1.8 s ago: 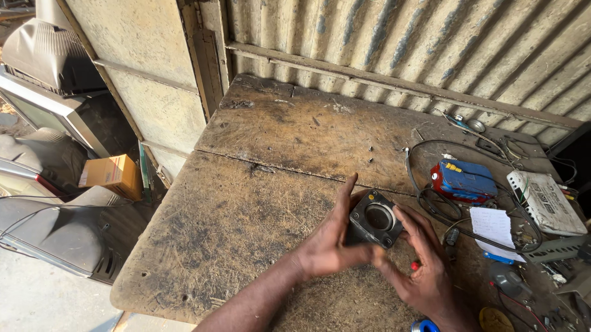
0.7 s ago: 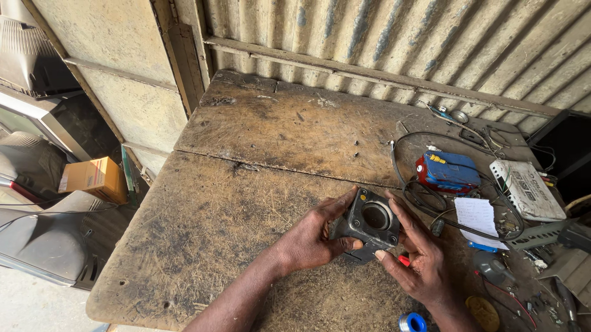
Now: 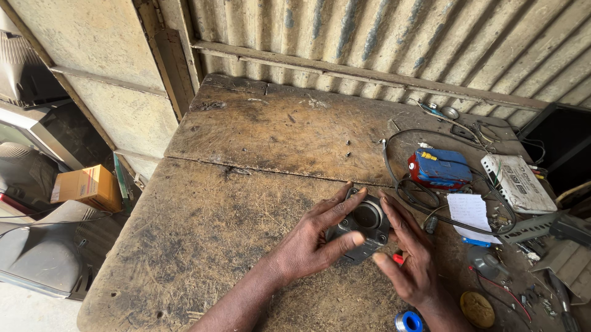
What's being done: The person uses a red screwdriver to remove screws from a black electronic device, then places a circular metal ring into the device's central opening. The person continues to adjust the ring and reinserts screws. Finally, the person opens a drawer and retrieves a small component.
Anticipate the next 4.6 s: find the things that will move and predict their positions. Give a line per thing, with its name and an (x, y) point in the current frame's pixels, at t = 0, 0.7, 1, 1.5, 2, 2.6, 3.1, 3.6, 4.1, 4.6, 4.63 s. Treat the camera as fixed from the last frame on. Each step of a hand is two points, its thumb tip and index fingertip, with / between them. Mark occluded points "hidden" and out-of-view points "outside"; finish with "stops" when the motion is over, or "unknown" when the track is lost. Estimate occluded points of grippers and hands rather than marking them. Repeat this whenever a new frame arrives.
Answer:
black box-shaped speaker device: (362, 224) (361, 227) (360, 226) (372, 241) (371, 241) (363, 222) (363, 221) (359, 221) (356, 223) stops
left hand: (363, 241)/(362, 192) (367, 271)/(354, 201) (367, 264)/(361, 197) (358, 282)/(377, 224) (360, 280)/(376, 222) (363, 260)/(364, 203) (366, 257)/(363, 201) (362, 255)/(360, 202) (366, 244)/(357, 203) (368, 249)/(358, 204) (368, 250)/(358, 204)
right hand: (381, 251)/(388, 201) (381, 240)/(381, 217) (375, 244)/(375, 224) (370, 272)/(385, 250) (372, 272)/(385, 250) (372, 250)/(379, 226) (373, 248)/(396, 213) (372, 248)/(386, 225) (367, 254)/(410, 225) (401, 241)/(417, 221) (406, 239)/(422, 220)

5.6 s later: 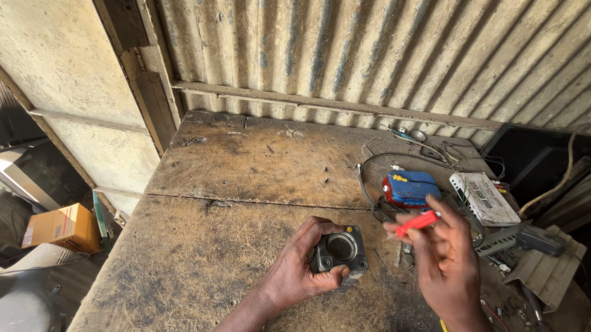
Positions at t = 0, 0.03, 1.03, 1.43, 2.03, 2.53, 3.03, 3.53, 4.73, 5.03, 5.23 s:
red screwdriver: (414, 223) (411, 221) (373, 205) (370, 200) (370, 200) (370, 203) (366, 205) (372, 207) (370, 206) (376, 205) (442, 215)
right hand: (413, 233)/(423, 205) (414, 229)/(425, 197) (371, 217)/(376, 180) (366, 212)/(371, 175) (363, 210)/(371, 175) (368, 217)/(374, 178) (357, 215)/(363, 182) (362, 214)/(368, 184) (366, 219)/(371, 174) (367, 217)/(373, 179) (428, 216)/(431, 186)

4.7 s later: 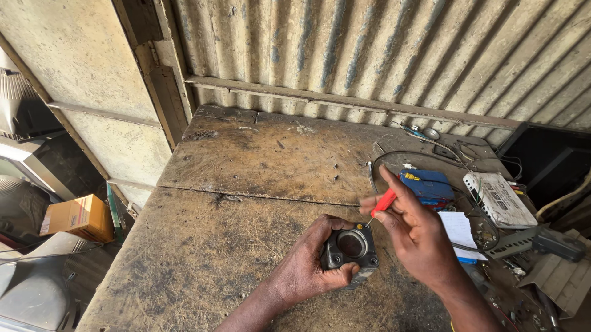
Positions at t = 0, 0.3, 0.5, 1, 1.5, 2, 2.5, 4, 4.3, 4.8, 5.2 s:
red screwdriver: (382, 204) (388, 203) (457, 215) (419, 281) (428, 274) (393, 246) (402, 258) (403, 280) (418, 255) (416, 252) (411, 250)
left hand: (361, 272)/(348, 227) (360, 272)/(347, 225) (357, 271)/(345, 226) (352, 265)/(345, 223) (357, 272)/(352, 225) (358, 273)/(340, 220) stops
right hand: (377, 217)/(383, 172) (378, 216)/(385, 177) (441, 216)/(445, 185) (419, 286)/(409, 273) (415, 279)/(416, 269) (376, 250)/(374, 240) (383, 264)/(382, 258) (385, 281)/(379, 259) (407, 259)/(401, 242) (418, 260)/(430, 225) (411, 260)/(423, 223)

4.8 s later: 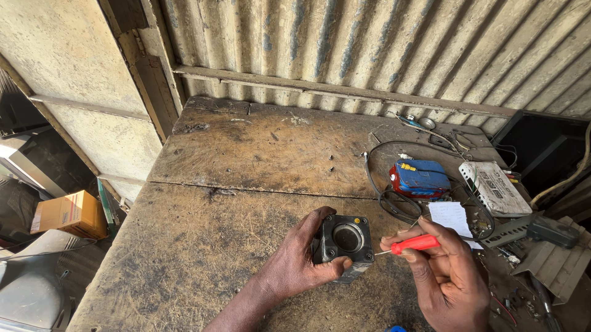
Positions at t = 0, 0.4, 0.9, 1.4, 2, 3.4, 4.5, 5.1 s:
red screwdriver: (411, 244) (406, 243) (396, 242) (393, 240) (391, 236) (387, 238) (388, 232) (387, 204)
right hand: (413, 252)/(425, 217) (406, 253)/(418, 215) (391, 249)/(401, 213) (390, 254)/(394, 214) (390, 251)/(391, 205) (377, 250)/(381, 208) (390, 250)/(389, 205) (385, 214)/(390, 179)

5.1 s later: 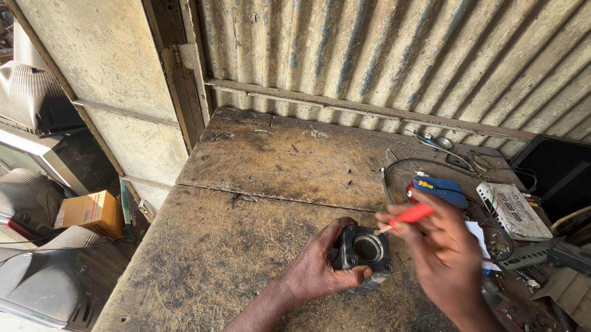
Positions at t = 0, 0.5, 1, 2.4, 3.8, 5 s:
red screwdriver: (408, 217) (373, 206) (373, 207) (366, 204) stops
right hand: (405, 227)/(413, 192) (368, 216)/(373, 182) (370, 218)/(371, 184) (352, 213)/(358, 179) (353, 213)/(360, 183) (362, 214)/(365, 177)

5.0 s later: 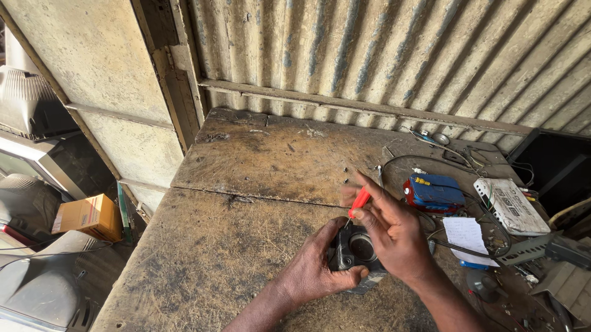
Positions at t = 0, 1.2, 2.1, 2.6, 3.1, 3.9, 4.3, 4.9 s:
black box-shaped speaker device: (358, 254) (355, 253) (357, 251) (363, 266) (363, 265) (366, 257) (369, 262) (373, 259)
red screwdriver: (358, 202) (358, 207) (430, 258) (448, 265) stops
left hand: (367, 275)/(349, 227) (367, 276)/(351, 222) (367, 289)/(344, 217) (358, 313)/(352, 231) (355, 295)/(358, 231) (351, 286)/(347, 219) (352, 286)/(353, 228) (359, 294)/(358, 215)
right hand: (357, 214)/(359, 176) (351, 216)/(357, 188) (413, 256)/(429, 229) (344, 305)/(403, 239) (350, 295)/(404, 238) (390, 285)/(398, 235) (375, 291)/(398, 234) (379, 286)/(402, 236)

